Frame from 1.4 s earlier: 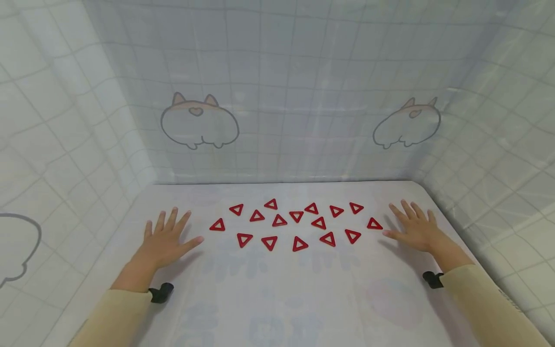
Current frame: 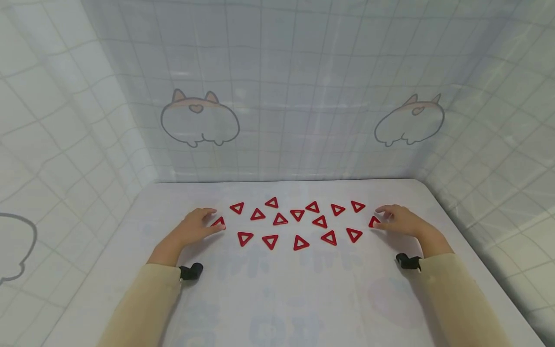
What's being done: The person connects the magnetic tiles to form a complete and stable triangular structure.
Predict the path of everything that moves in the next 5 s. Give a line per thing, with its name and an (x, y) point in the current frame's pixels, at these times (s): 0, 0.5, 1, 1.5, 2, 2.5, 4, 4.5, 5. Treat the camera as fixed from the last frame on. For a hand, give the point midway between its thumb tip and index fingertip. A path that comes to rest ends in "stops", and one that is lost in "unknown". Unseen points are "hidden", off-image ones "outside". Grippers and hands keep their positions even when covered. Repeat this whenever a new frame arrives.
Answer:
red and yellow triangular magnetic tile: (219, 224) (220, 223) (219, 224) (217, 225) (220, 230) (231, 237) (282, 259) (289, 263) (290, 263)
red and yellow triangular magnetic tile: (375, 223) (375, 223) (375, 222) (376, 224) (373, 228) (361, 233) (317, 258) (311, 261) (306, 263)
left hand: (211, 221) (214, 223) (213, 225) (212, 228) (214, 233) (227, 240) (278, 264) (285, 267) (286, 269)
right hand: (369, 221) (366, 224) (368, 226) (369, 227) (366, 231) (355, 237) (310, 261) (303, 264) (298, 268)

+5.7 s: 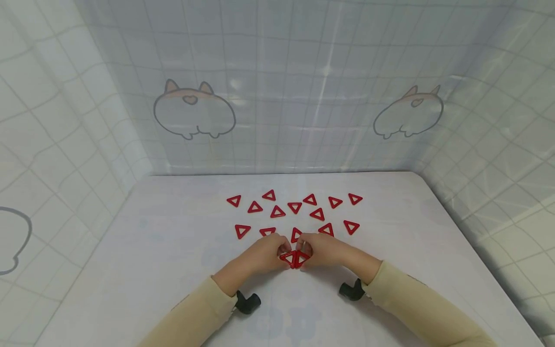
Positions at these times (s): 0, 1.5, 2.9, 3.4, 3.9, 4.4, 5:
red and yellow triangular magnetic tile: (234, 200) (234, 201) (232, 205) (232, 215) (240, 230) (255, 247) (268, 258)
left hand: (282, 263) (228, 203) (227, 208) (228, 218) (238, 233) (253, 252) (266, 266)

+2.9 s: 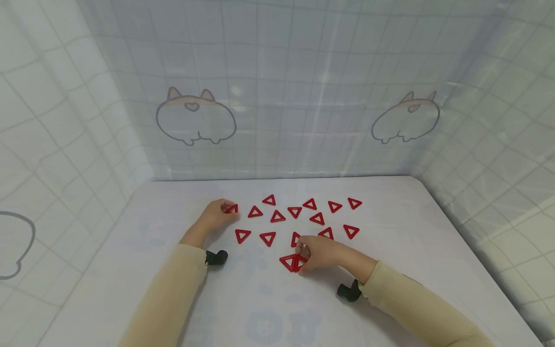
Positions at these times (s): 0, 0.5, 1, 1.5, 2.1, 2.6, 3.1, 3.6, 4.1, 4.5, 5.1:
red and yellow triangular magnetic tile: (232, 209) (232, 220) (240, 234) (255, 251) (269, 262) (268, 265) (277, 265) (281, 263) stops
left hand: (227, 212) (228, 222) (238, 237) (253, 256) (267, 270) (265, 272) (271, 271) (272, 270) (272, 270) stops

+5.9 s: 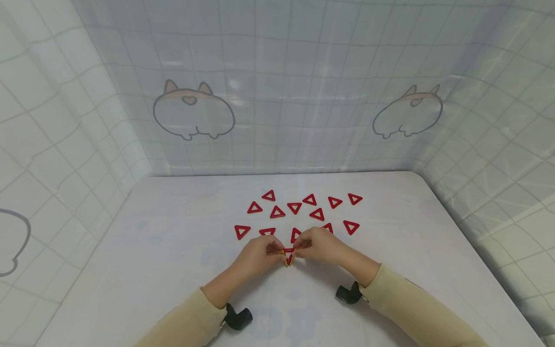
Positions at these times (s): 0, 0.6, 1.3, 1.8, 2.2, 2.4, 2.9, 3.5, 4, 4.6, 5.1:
red and yellow triangular magnetic tile: (293, 255) (293, 262) (294, 261) (294, 264) (289, 267) (288, 265) (287, 265) (287, 262) stops
red and yellow triangular magnetic tile: (355, 199) (355, 199) (355, 199) (355, 199) (355, 199) (354, 199) (355, 201) (353, 209) (344, 222) (327, 237) (310, 250)
right hand: (287, 256) (286, 259) (315, 221) (340, 201) (346, 198) (347, 199) (346, 203) (343, 210) (332, 224) (315, 239) (298, 254)

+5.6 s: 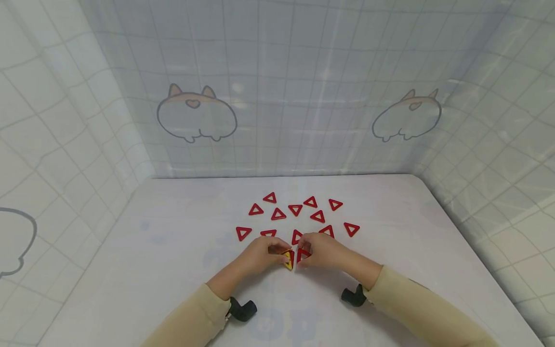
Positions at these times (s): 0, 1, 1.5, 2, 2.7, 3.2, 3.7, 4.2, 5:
red and yellow triangular magnetic tile: (292, 257) (292, 256) (292, 255) (292, 257) (293, 257) (294, 256) (275, 237) (246, 215) (224, 205)
red and yellow triangular magnetic tile: (288, 260) (289, 260) (290, 260) (290, 259) (291, 259) (291, 259) (272, 240) (244, 217) (222, 207)
red and yellow triangular magnetic tile: (303, 254) (300, 258) (296, 256) (296, 256) (295, 257) (294, 256) (277, 236) (248, 214) (226, 204)
left hand: (282, 257) (283, 257) (283, 257) (282, 257) (285, 255) (286, 255) (266, 236) (237, 213) (212, 201)
right hand: (291, 261) (291, 264) (289, 260) (287, 259) (291, 255) (314, 238) (336, 226) (342, 231) (341, 234)

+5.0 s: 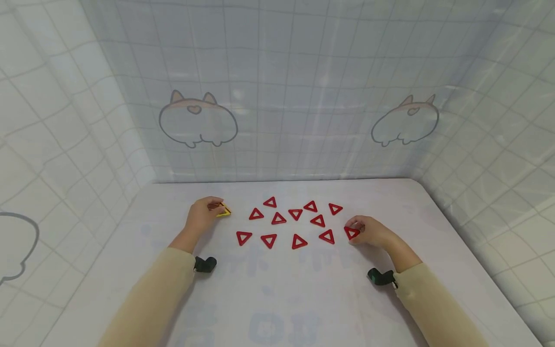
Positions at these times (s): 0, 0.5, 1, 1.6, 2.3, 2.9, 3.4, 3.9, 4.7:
red triangular magnetic tile: (351, 232) (351, 233) (352, 235) (353, 242) (346, 247) (331, 248) (318, 249) (306, 256) (301, 263)
red triangular magnetic tile: (256, 215) (256, 215) (256, 215) (257, 215) (257, 219) (261, 234) (271, 247) (281, 258) (283, 265)
left hand: (213, 206) (213, 203) (238, 207) (249, 213) (250, 220) (257, 236) (266, 250) (277, 263) (280, 270)
right hand: (342, 237) (342, 237) (342, 241) (344, 247) (335, 252) (319, 252) (305, 255) (294, 261) (288, 268)

